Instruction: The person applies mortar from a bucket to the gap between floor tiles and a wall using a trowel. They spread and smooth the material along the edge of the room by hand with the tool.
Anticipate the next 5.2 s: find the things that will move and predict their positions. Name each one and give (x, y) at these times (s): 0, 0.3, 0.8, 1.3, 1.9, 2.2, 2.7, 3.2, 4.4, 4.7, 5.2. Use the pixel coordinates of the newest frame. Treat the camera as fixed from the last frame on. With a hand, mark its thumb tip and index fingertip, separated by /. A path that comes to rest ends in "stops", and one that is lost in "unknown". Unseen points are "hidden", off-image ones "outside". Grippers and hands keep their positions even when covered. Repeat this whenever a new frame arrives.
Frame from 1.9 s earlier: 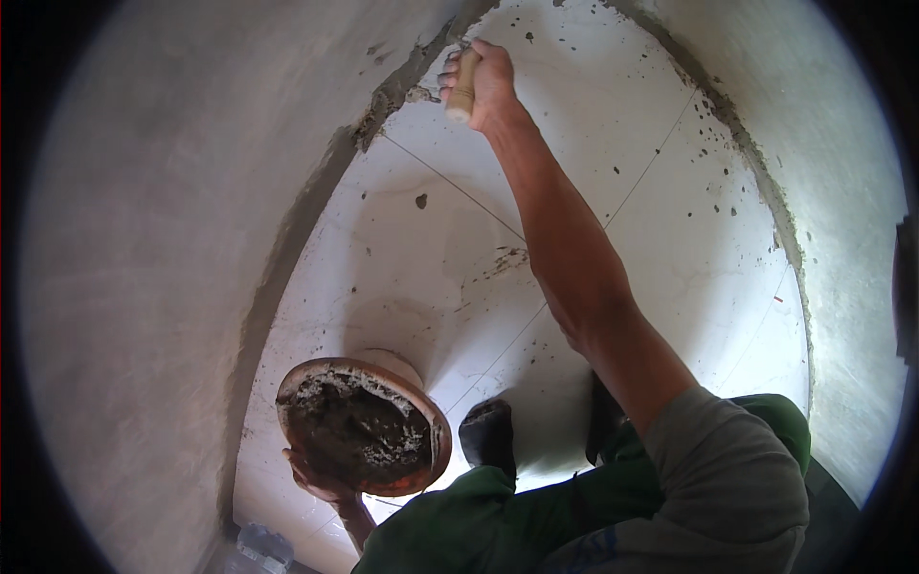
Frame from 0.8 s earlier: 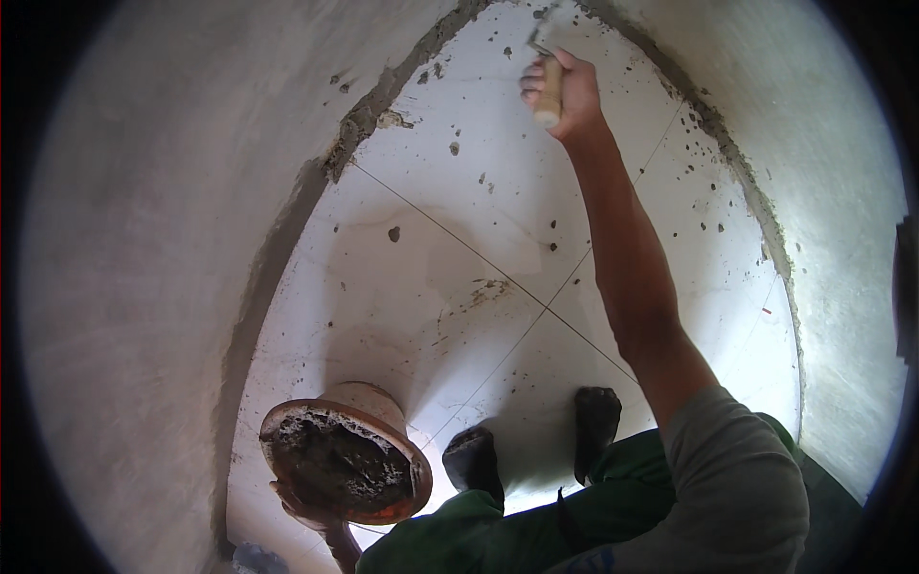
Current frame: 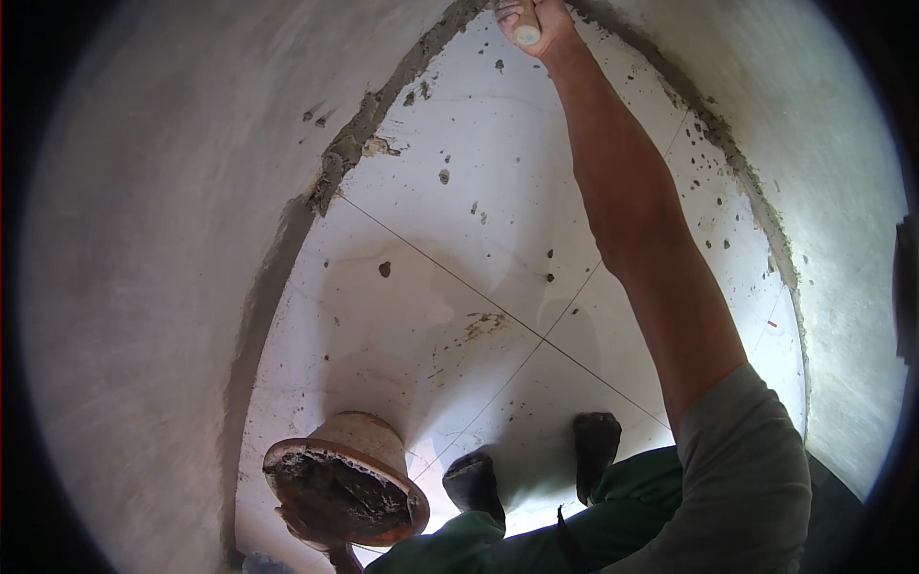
pointed trowel with wooden handle: (526, 14) (519, 26) (430, 121) (386, 287) (699, 454) (652, 477) (712, 444) (741, 469) (743, 469) (727, 476) (704, 488)
orange mortar bucket with wire handle: (346, 484) (343, 484) (343, 471) (344, 447) (325, 431) (345, 442) (289, 431) (280, 444) (611, 518) (638, 494) (661, 526)
left hand: (276, 510)/(276, 474) (277, 508)/(279, 472) (279, 503)/(284, 477) (278, 496)/(287, 459) (258, 397)/(240, 361) (251, 363)/(231, 329) (266, 449)/(253, 435) (264, 505)/(256, 496) (551, 563)/outside (575, 548)/(565, 537) (684, 442)/(695, 414)
right hand: outside (527, 7)/(504, 18) (432, 97)/(421, 121) (417, 292)/(431, 321) (680, 491)/(680, 490) (635, 513)/(638, 505) (694, 471)/(695, 470) (724, 474)/(719, 475) (724, 476)/(720, 476) (707, 485)/(706, 486) (685, 497)/(683, 497)

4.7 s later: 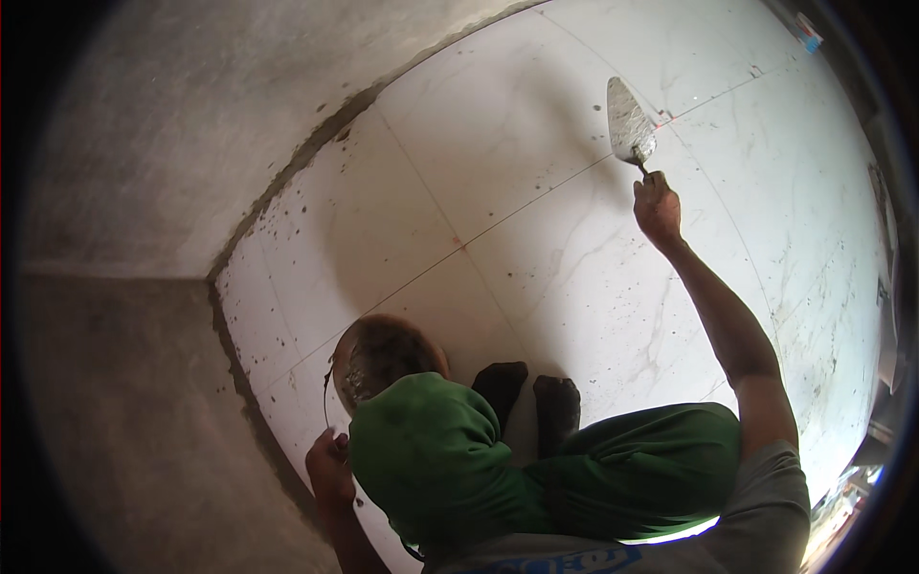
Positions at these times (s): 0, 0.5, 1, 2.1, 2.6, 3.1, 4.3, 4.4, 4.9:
pointed trowel with wooden handle: (633, 143) (681, 176) (657, 232) (677, 131) (702, 98) (706, 100) (689, 95) (674, 85) (568, 82)
orange mortar bucket with wire handle: (385, 362) (410, 360) stops
left hand: (327, 437)/(325, 434) (399, 283)/(386, 262) (454, 208)/(429, 177) (473, 131)/(441, 112) (531, 40)/(500, 29) (504, 45)/(473, 39) (435, 90)/(401, 92) (439, 100)/(418, 92) (447, 159)/(432, 149)
right hand: (637, 183)/(644, 183) (679, 214)/(684, 216) (674, 272)/(681, 269) (691, 162)/(693, 165) (708, 120)/(710, 129) (710, 123)/(711, 130) (696, 119)/(700, 128) (686, 109)/(687, 116) (597, 99)/(600, 100)

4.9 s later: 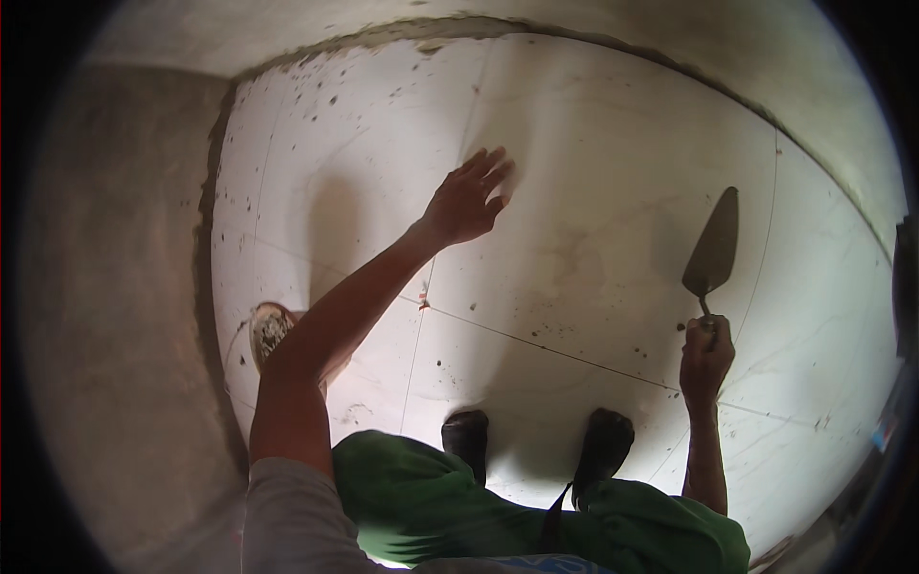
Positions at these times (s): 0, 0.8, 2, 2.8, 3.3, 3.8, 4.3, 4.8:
pointed trowel with wooden handle: (708, 268) (603, 290) (713, 301) (444, 364) (438, 375) (479, 363) (447, 397) (484, 322)
orange mortar bucket with wire handle: (280, 336) (280, 336) (394, 398) (410, 374) stops
left hand: (507, 194)/(507, 163) (250, 367)/(251, 357) (303, 418)/(319, 422) (317, 380)/(342, 380) (316, 378)/(344, 376) (320, 377)/(347, 384) (321, 380)/(344, 382) (315, 383)/(346, 386)
right hand: (699, 323)/(700, 327) (611, 341)/(619, 338) (714, 376)/(710, 367) (477, 399)/(500, 399) (470, 430)/(482, 420) (516, 425)/(544, 425) (478, 429)/(513, 443) (537, 356)/(577, 363)

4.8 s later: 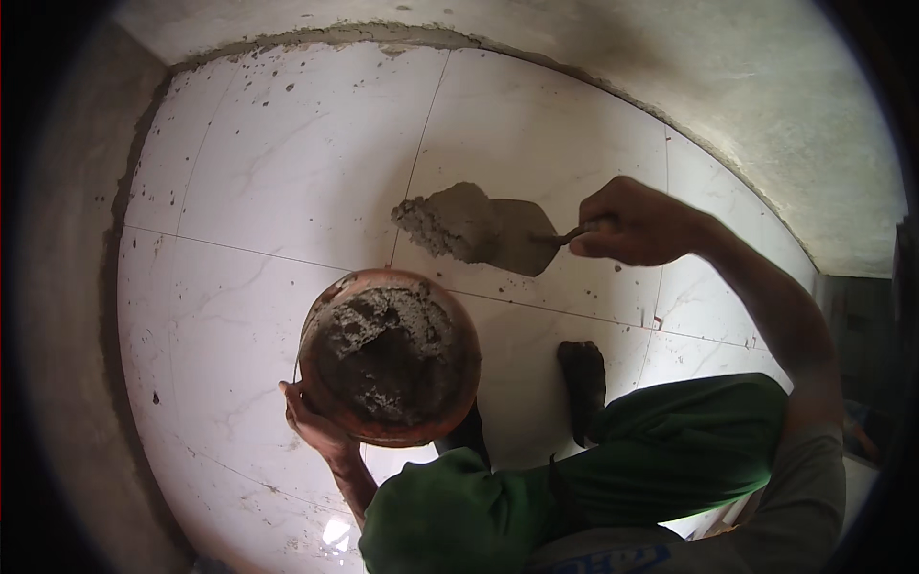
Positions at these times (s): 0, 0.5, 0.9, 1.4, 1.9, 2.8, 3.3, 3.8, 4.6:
pointed trowel with wooden handle: (520, 237) (496, 136) (549, 73) (553, 52) (568, 66) (535, 55) (571, 146) (453, 314) (576, 128)
orange mortar bucket with wire handle: (389, 357) (374, 386) (373, 374) (372, 379) (369, 387) (371, 376) (386, 349) (416, 339) (367, 375)
left hand: (282, 388)/(319, 387) (275, 397)/(305, 394) (273, 393)/(307, 405) (272, 394)/(304, 391) (270, 401)/(301, 409) (281, 384)/(309, 401) (285, 374)/(311, 378) (320, 390)/(355, 401) (301, 413)/(307, 402)
right hand: (579, 244)/(600, 252) (529, 134)/(545, 147) (574, 107)/(580, 108) (575, 87)/(579, 87) (591, 99)/(596, 104) (562, 83)/(568, 83) (636, 151)/(639, 160) (501, 301)/(513, 290) (611, 130)/(618, 148)

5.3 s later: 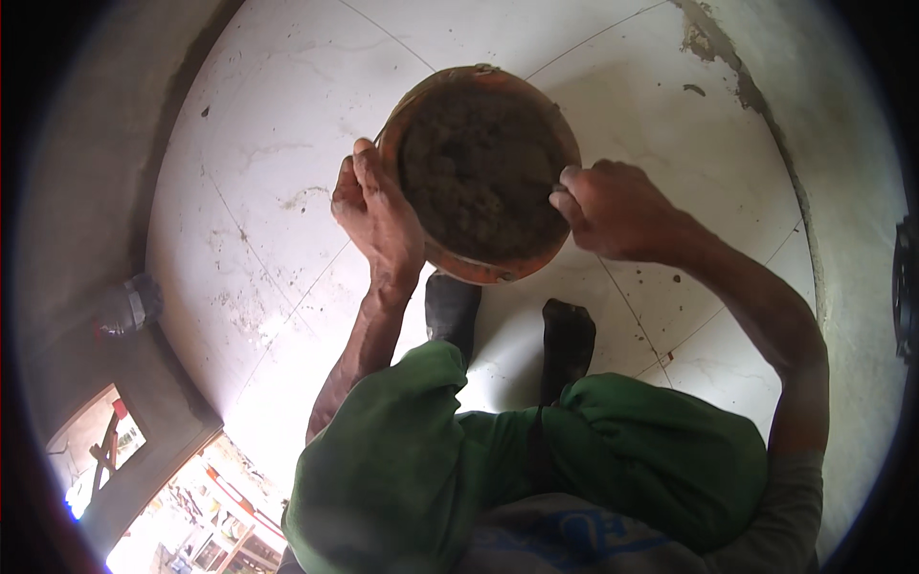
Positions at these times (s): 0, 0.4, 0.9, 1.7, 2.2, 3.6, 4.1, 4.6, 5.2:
pointed trowel with wooden handle: (540, 184) (573, 183) (743, 158) (777, 132) (783, 158) (710, 115) (752, 85) (677, 4) (773, 134)
orange mortar bucket with wire handle: (478, 174) (437, 174) (407, 188) (401, 196) (402, 197) (405, 198) (404, 198) (405, 199) (392, 189)
left hand: (367, 139)/(393, 165) (333, 163)/(349, 162) (313, 176)/(335, 176) (305, 186)/(328, 175) (305, 186)/(331, 178) (307, 186)/(336, 191) (305, 188)/(329, 184) (311, 184)/(336, 189) (305, 182)/(326, 181)
right hand: (573, 204)/(589, 205) (636, 218)/(645, 232) (769, 190)/(761, 208) (779, 161)/(780, 170) (784, 197)/(785, 204) (710, 149)/(714, 160) (751, 118)/(755, 128) (669, 33)/(674, 36) (774, 163)/(779, 176)

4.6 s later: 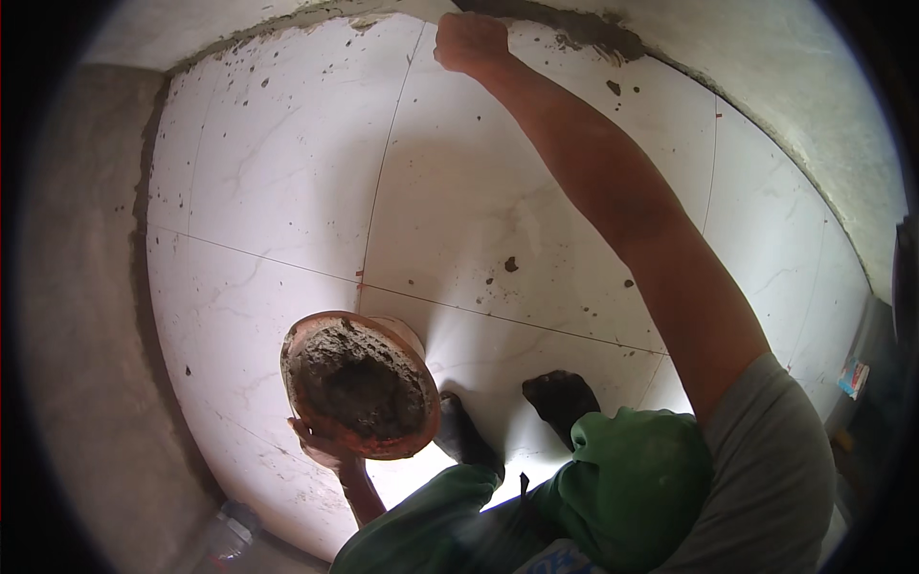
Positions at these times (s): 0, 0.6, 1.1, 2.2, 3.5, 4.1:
pointed trowel with wooden handle: (431, 11) (625, 43) (647, 61) (615, 39) (445, 187) (654, 472)
orange mortar bucket with wire handle: (360, 385) (349, 380) (351, 372) (354, 379) (354, 414) (352, 427)
left hand: (291, 419)/(312, 404) (287, 417)/(302, 400) (288, 412)/(302, 400) (295, 418)/(312, 413) (414, 478)/(405, 462) (267, 434)/(262, 408)
right hand: (449, 48)/(458, 44) (648, 71)/(664, 78) (680, 94)/(682, 98) (652, 59)/(661, 64) (493, 226)/(503, 233) (650, 507)/(648, 484)

